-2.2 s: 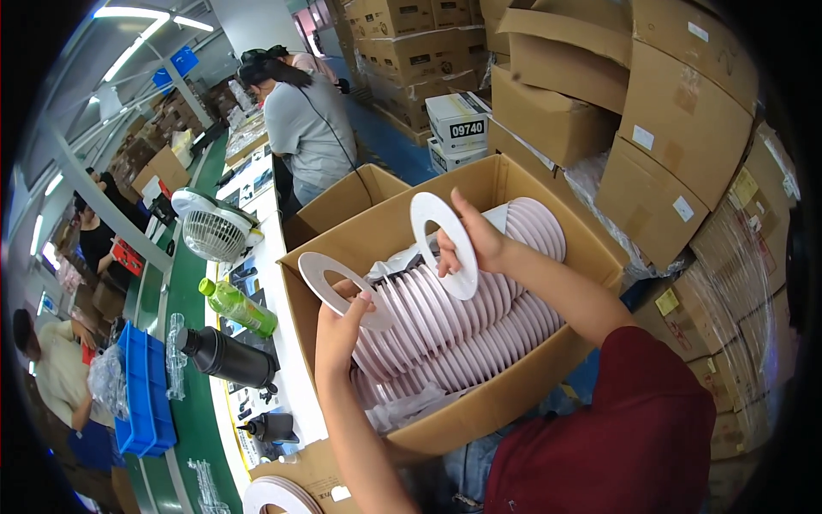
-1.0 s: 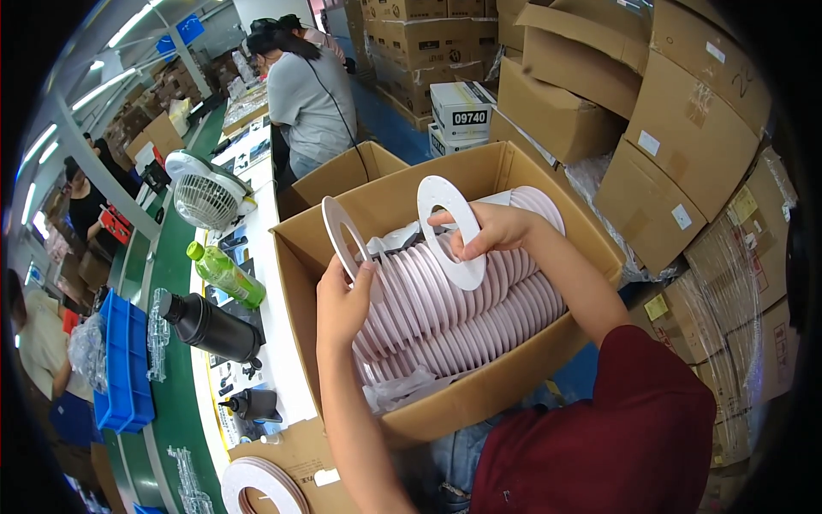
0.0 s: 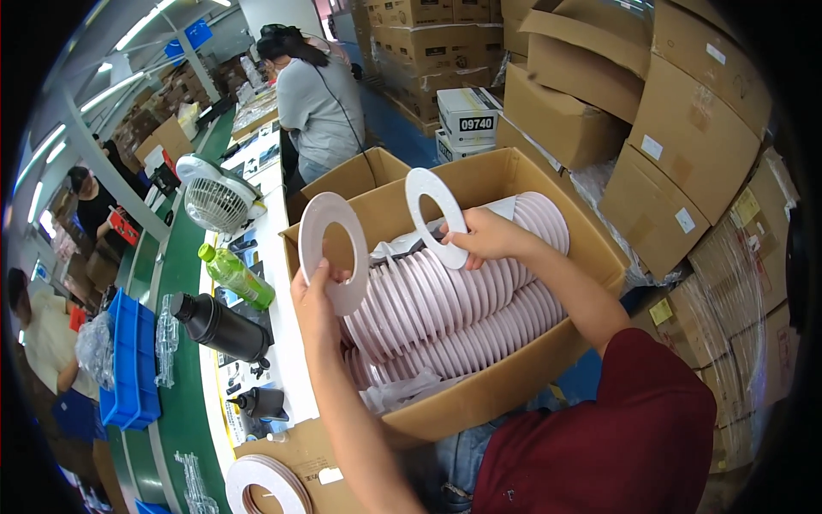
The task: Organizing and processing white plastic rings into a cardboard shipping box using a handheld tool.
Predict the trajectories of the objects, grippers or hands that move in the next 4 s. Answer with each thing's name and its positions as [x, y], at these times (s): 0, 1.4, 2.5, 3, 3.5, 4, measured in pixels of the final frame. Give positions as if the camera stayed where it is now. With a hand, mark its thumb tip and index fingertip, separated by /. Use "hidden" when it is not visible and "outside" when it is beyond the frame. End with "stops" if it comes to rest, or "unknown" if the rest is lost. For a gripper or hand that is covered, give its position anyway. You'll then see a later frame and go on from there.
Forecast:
white plastic ring: [334, 253] [351, 238] [335, 236] [360, 249] [319, 231] [289, 240]
white plastic ring: [437, 218] [427, 167] [422, 177] [417, 215] [410, 205] [402, 225]
left hand: [327, 260]/[330, 247] [361, 263]/[356, 256] [343, 268]/[337, 253] [376, 279]/[373, 260] [363, 280]/[354, 262] [372, 271]/[358, 262]
right hand: [448, 237]/[444, 235] [448, 213]/[455, 210] [449, 201]/[450, 192] [437, 224]/[436, 219] [442, 217]/[442, 209] [432, 228]/[432, 223]

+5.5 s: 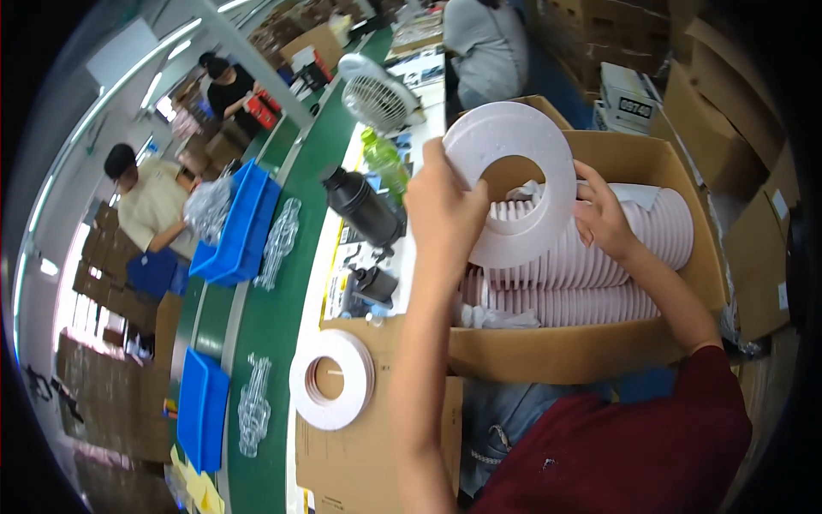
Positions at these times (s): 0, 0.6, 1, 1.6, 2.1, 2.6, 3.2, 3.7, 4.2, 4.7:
white plastic ring: [501, 190] [308, 384] [319, 381] hidden hidden hidden hidden hidden hidden hidden
white plastic ring: [515, 177] [304, 383] [313, 380] [327, 366] stops
white plastic ring: hidden hidden hidden hidden [476, 253] [476, 237] [550, 187] [548, 203] stops
white plastic ring: hidden hidden hidden hidden hidden [485, 238] [560, 188] [555, 201] [556, 203] [559, 180]
left hand: [470, 183]/[446, 148] [284, 381]/[274, 362] [308, 383]/[286, 366] [338, 364]/[315, 327] [478, 230]/[471, 222] [469, 206]/[473, 210] [519, 171]/[515, 160] [513, 175]/[514, 170] [515, 174]/[520, 168] [509, 170]/[514, 162]
right hand: [576, 204]/[572, 162] [576, 221]/[561, 196] [577, 217]/[563, 200] [570, 214]/[571, 215] [565, 237]/[553, 207] [564, 244]/[551, 226] [558, 243]/[557, 208] [558, 256]/[557, 210] [564, 258]/[556, 217] [574, 226]/[565, 179]

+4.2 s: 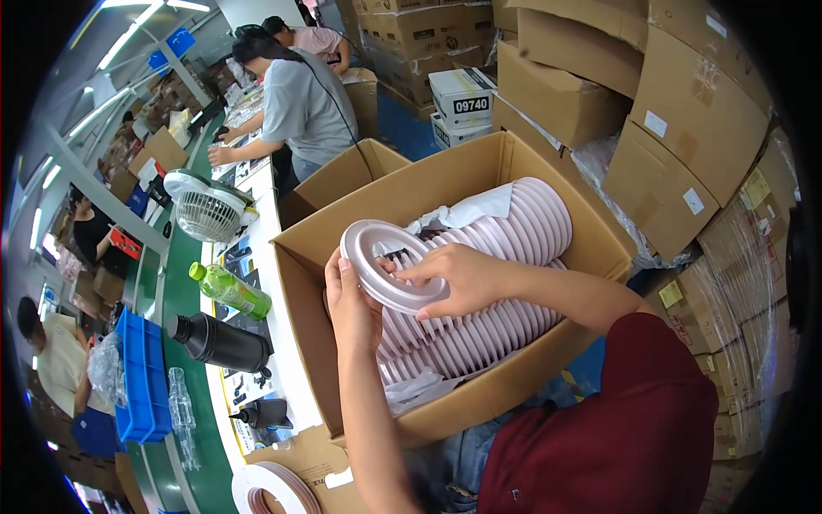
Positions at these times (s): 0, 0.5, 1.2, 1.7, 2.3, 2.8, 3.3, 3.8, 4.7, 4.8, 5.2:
white plastic ring: [389, 271] [384, 270] [359, 254] [357, 251] [343, 242] [347, 241] [341, 245] [315, 245] [323, 231] [340, 245] [303, 259]
white plastic ring: [397, 266] [388, 245] [417, 242] [411, 229] [403, 194] [409, 161] [420, 156] [416, 180] [406, 223] [417, 212] [400, 192]
left hand: [341, 258]/[349, 244] [333, 258]/[340, 242] [399, 281]/[361, 241] [354, 261]/[353, 248] [362, 263]/[354, 259] [356, 265]/[352, 269] [350, 265]/[347, 271] [327, 263]/[322, 269] [360, 261]/[349, 272] [361, 260]/[350, 273] [291, 262]/[310, 255]
right hand: [427, 319]/[402, 281] [423, 284]/[393, 242] [419, 229]/[409, 196] [418, 250]/[416, 244] [455, 192]/[440, 184] [457, 197]/[444, 183] [452, 197]/[443, 184] [453, 205]/[445, 194] [443, 223]/[433, 215] [443, 222]/[433, 212] [445, 210]/[432, 188]

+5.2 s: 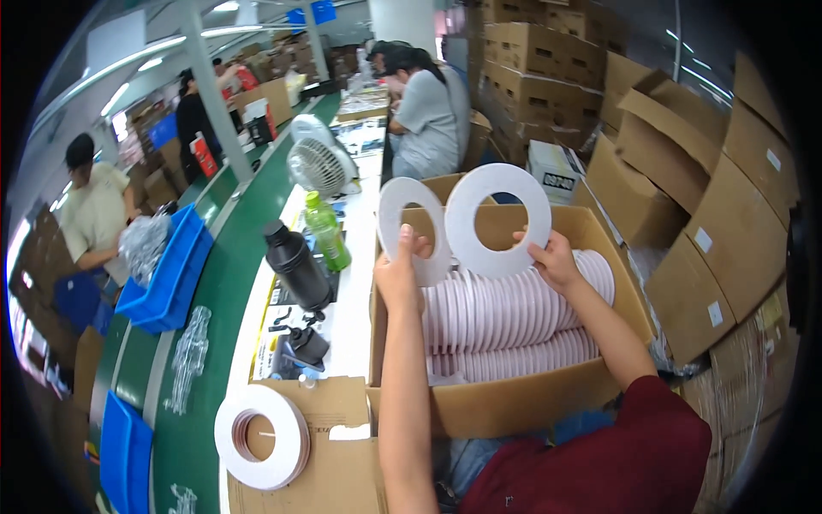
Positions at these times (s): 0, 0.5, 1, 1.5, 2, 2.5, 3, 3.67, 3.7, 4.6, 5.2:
white plastic ring: [414, 233] [444, 243] [248, 354] [250, 438] hidden hidden hidden hidden hidden hidden hidden
white plastic ring: [498, 220] [459, 241] [237, 380] [239, 445] [262, 434] [258, 432] [249, 442] [244, 432] [245, 433] [262, 457] [274, 507]
stack of white plastic rings: [262, 437] [262, 437] [262, 437] [262, 437] [262, 437] [262, 437] [260, 435] [257, 429] [258, 429] [269, 453] [283, 503]
left hand: [407, 229]/[417, 233] [431, 238]/[438, 242] [220, 373]/[175, 339] [219, 450]/[202, 439] [248, 447]/[224, 436] [240, 446]/[216, 434] [304, 438]/[254, 413] [312, 453]/[273, 442] [312, 452]/[273, 442] [315, 498]/[285, 460] outside/[235, 491]
right hand: [527, 246]/[522, 227] [490, 249]/[487, 218] [382, 326]/[359, 276] [341, 345]/[325, 292] [319, 354]/[310, 315] [321, 361]/[322, 343] [325, 355]/[324, 333] [442, 435]/[422, 431] [443, 434]/[423, 430] [439, 428]/[423, 429] [424, 425]/[412, 428]

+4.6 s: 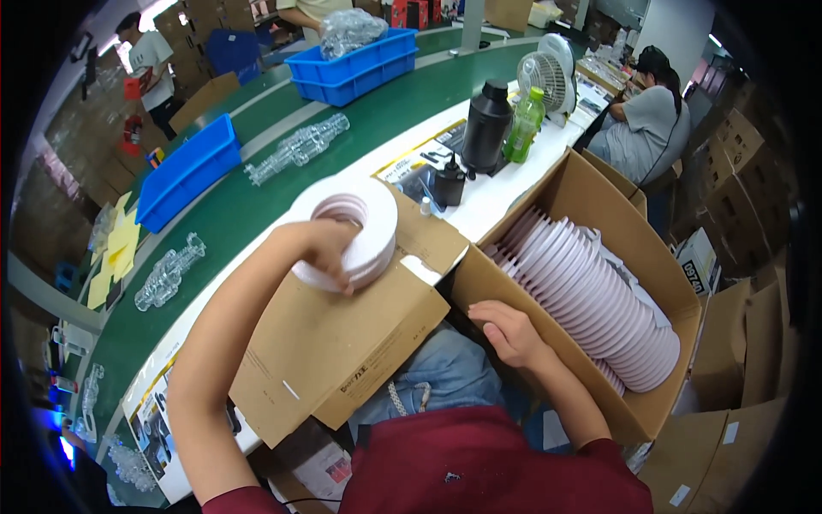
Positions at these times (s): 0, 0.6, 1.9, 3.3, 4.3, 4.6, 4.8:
white plastic ring: [340, 225] [314, 262] [316, 261] [330, 248] stops
stack of white plastic rings: [342, 233] [317, 271] [317, 267] [330, 248] stops
small black squeeze bottle: [448, 184] [448, 184] [448, 184] [340, 186] [284, 153] [285, 160] [290, 153]
left hand: [342, 293]/[346, 248] [288, 291]/[288, 233] [311, 257]/[288, 210] [352, 214]/[340, 186] [301, 164]/[307, 161] [309, 172]/[310, 167] [308, 162]/[309, 157]
right hand: [486, 325]/[474, 316] [482, 310]/[470, 305] [463, 221]/[480, 192] [348, 202]/[343, 159] [361, 190]/[353, 183] [358, 194]/[352, 190] [357, 201]/[351, 194]

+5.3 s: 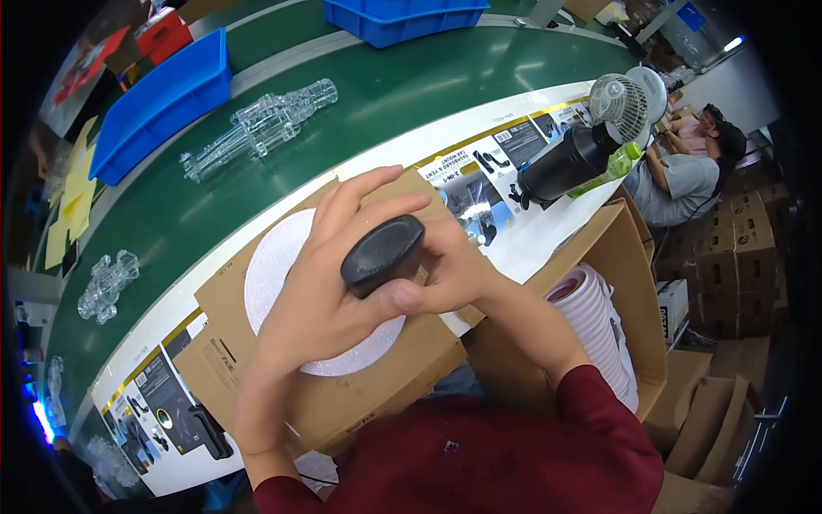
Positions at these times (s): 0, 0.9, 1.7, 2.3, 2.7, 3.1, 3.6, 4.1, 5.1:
small black squeeze bottle: [383, 256] [398, 229] [404, 263] [310, 295] [320, 306] hidden hidden hidden [350, 232]
left hand: [433, 297]/[410, 205] [398, 249]/[389, 217] [444, 322]/[422, 209] [329, 303]/[320, 259] [341, 314]/[346, 287] [304, 291]/[291, 248] [332, 217]/[301, 147] [326, 230]/[291, 208] [409, 245]/[343, 219]
right hand: [384, 300]/[366, 246] [375, 266]/[373, 227] [417, 323]/[374, 236] [381, 248]/[378, 251] [356, 298]/[364, 293] [352, 264]/[360, 256] [289, 270]/[311, 224] [316, 345]/[303, 306] [358, 287]/[348, 258]

